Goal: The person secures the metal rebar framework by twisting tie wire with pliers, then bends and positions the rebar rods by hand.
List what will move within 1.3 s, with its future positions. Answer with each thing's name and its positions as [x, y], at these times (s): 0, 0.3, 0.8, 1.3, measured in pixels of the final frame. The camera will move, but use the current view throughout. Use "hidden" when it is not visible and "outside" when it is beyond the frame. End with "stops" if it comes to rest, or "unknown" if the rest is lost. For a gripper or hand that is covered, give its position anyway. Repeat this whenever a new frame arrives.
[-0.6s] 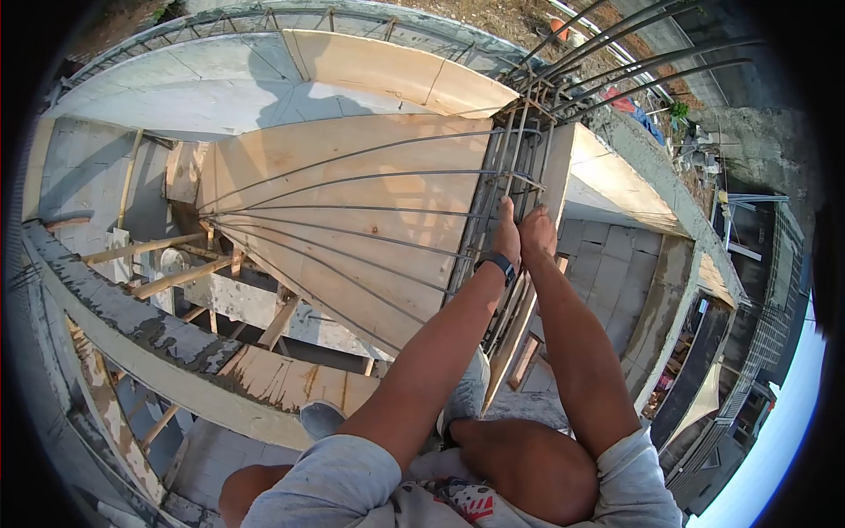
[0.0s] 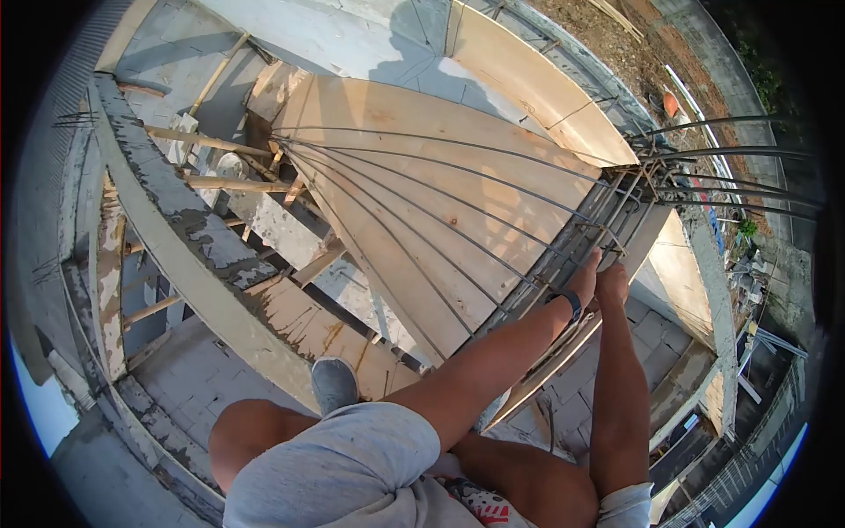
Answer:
long steel rebar rod with bent end: [459, 169] [445, 167] [443, 166] [474, 171]

